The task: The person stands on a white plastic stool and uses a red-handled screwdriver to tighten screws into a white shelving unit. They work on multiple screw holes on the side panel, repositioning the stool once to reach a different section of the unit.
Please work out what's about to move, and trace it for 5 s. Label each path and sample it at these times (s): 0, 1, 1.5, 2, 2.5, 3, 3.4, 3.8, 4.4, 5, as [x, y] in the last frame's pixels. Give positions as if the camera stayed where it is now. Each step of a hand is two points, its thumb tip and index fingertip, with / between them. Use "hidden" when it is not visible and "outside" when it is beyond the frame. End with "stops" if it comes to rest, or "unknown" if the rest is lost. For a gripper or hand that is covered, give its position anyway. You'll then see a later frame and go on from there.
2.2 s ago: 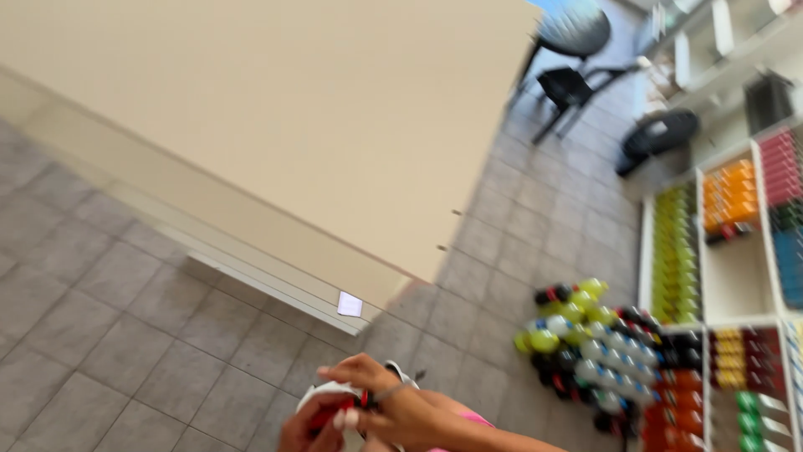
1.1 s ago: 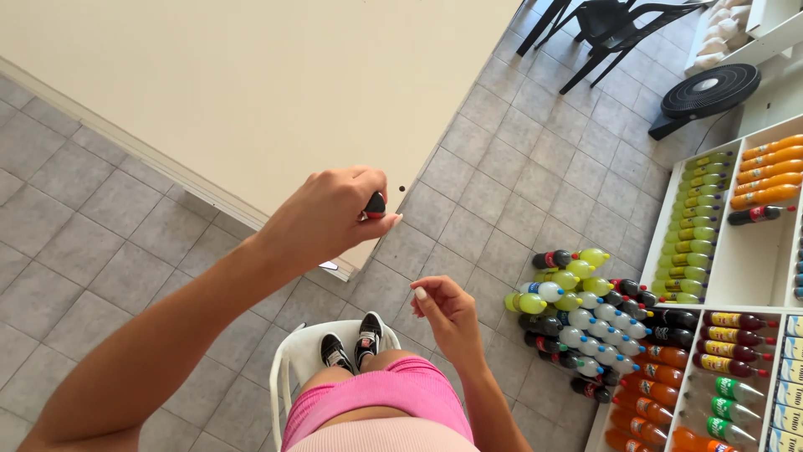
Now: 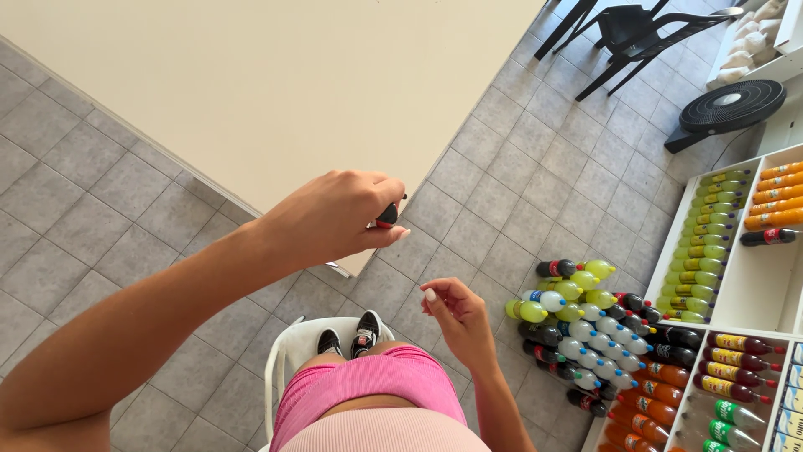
left hand: [391, 227]/[382, 219] [390, 229]/[381, 222] [385, 229]/[376, 220] [391, 228]/[380, 219] [389, 231]/[375, 222] [401, 224]/[383, 212] [410, 239]/[374, 212] [374, 223]/[388, 224] [370, 228]/[358, 239] [424, 226]/[431, 213]
right hand: [429, 294]/[423, 289] [430, 291]/[423, 287] [430, 290]/[422, 285] [426, 290]/[420, 285] [425, 290]/[418, 286] [423, 291]/[417, 286] [426, 293]/[419, 288] [421, 291]/[417, 286] [430, 283]/[424, 280] [388, 246]/[382, 218]

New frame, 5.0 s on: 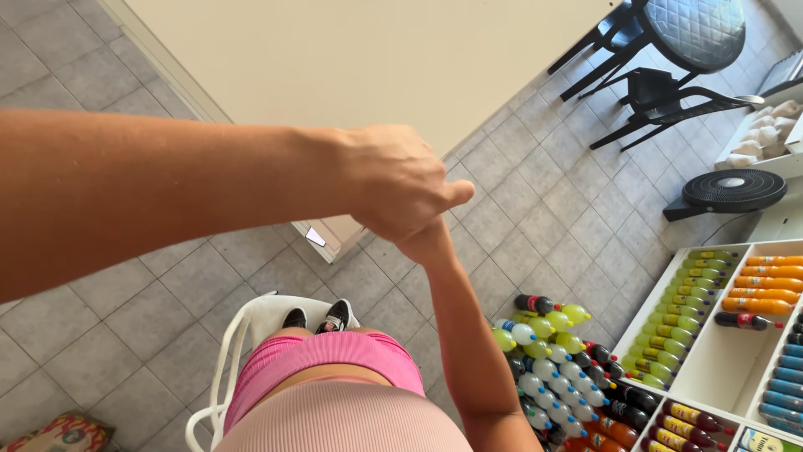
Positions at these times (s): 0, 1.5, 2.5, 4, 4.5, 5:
left hand: [424, 204]/[434, 194] [450, 150]/[439, 193] [373, 187]/[405, 165] [373, 184]/[398, 192] [398, 194]/[404, 163] [428, 166]/[396, 172]
right hand: [383, 220]/[384, 189] [411, 206]/[412, 186] [408, 222]/[411, 204] [414, 224]/[417, 208] stops

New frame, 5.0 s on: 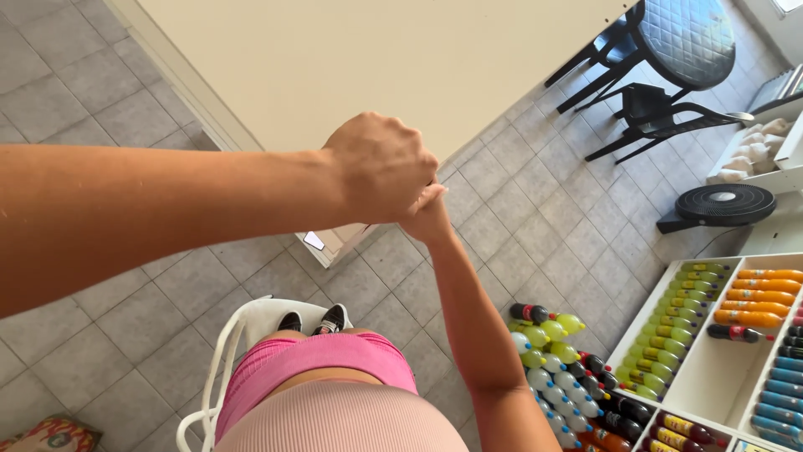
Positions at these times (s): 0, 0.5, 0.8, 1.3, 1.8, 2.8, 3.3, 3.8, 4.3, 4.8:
left hand: [428, 182]/[397, 188] [376, 182]/[362, 193] [372, 207]/[403, 195] [398, 189]/[375, 196] [420, 190]/[382, 187] [380, 211]/[399, 215] [375, 204]/[331, 200] [377, 202]/[365, 203] [356, 212]/[349, 208] [330, 218]/[321, 218]
right hand: [410, 243]/[414, 227] [411, 244]/[414, 229] [409, 243]/[412, 229] [406, 240]/[409, 226] [379, 228]/[385, 211] [439, 284]/[430, 297] [378, 302]/[376, 313] [386, 316]/[381, 321] [385, 316]/[383, 324] [372, 309]/[373, 319]

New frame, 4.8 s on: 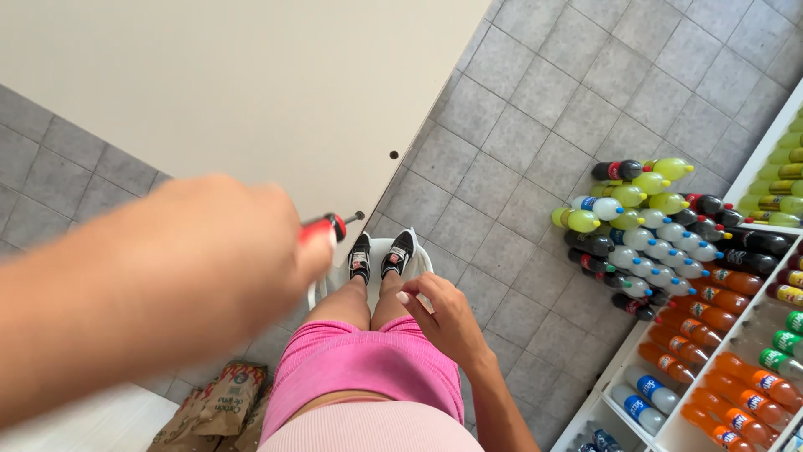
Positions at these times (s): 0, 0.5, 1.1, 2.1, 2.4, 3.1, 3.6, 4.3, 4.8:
red and black screwdriver: [321, 230] [342, 256] [329, 226] [411, 323] [384, 345] [309, 219] [323, 207] hidden hidden
left hand: [272, 277]/[267, 270] [286, 292]/[286, 286] [259, 263]/[336, 240] [344, 337]/[420, 292] [351, 345]/[418, 347] [305, 266]/[303, 239] [320, 240]/[323, 221] [377, 238]/[296, 254] [286, 216]/[300, 213]
right hand: [403, 293]/[408, 300] [410, 294]/[419, 302] [406, 295]/[413, 301] [368, 339]/[371, 297] [373, 327]/[366, 312] [415, 270]/[430, 243] [416, 277]/[416, 259] [407, 296]/[402, 288] [376, 247]/[381, 236]

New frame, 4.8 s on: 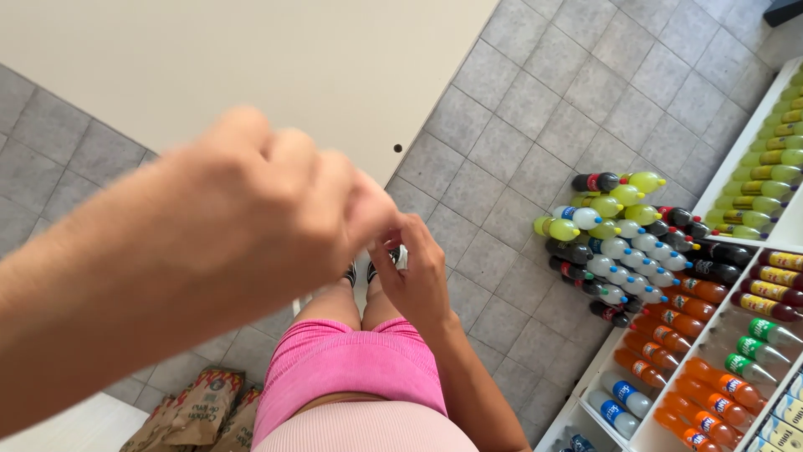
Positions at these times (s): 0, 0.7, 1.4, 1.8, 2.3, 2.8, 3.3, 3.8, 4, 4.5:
left hand: [297, 198]/[312, 196] [307, 215]/[309, 231] [342, 250]/[285, 244] [269, 240]/[351, 221] [370, 162]/[298, 187] [319, 232]/[340, 234] [360, 198]/[291, 240] [352, 231]/[388, 199] [359, 207]/[350, 218] [322, 248]/[374, 249]
right hand: [374, 239]/[379, 228] [371, 235]/[375, 208] [361, 226]/[366, 208] [369, 224]/[372, 206] [364, 223]/[360, 201] [377, 229]/[364, 206] [366, 220]/[379, 213] [389, 192]/[397, 205] [377, 242]/[409, 228] [383, 210]/[378, 210]

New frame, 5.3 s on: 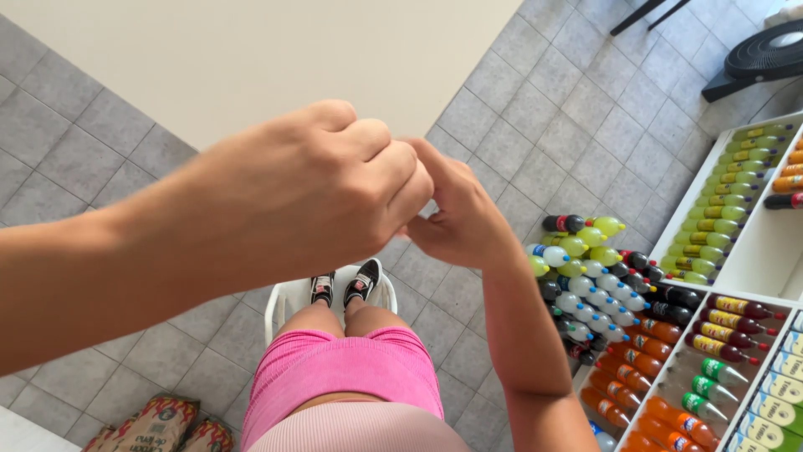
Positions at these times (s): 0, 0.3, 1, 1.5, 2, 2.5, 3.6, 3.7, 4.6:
red and black screwdriver: hidden hidden hidden hidden hidden hidden [398, 178] [390, 167] [52, 307]
left hand: [375, 176]/[373, 194] [378, 178]/[383, 185] [360, 207]/[391, 216] [371, 211]/[422, 203] [365, 197]/[416, 189] [370, 201]/[409, 187] [376, 200]/[407, 173] [361, 193]/[392, 181] outside/[16, 314]
right hand: [400, 216]/[391, 176] [400, 207]/[389, 157] [394, 209]/[386, 148] [400, 207]/[390, 140] [434, 200]/[394, 167] [425, 209]/[424, 198] [432, 193]/[380, 175] [413, 181]/[387, 159] [424, 247]/[423, 219]

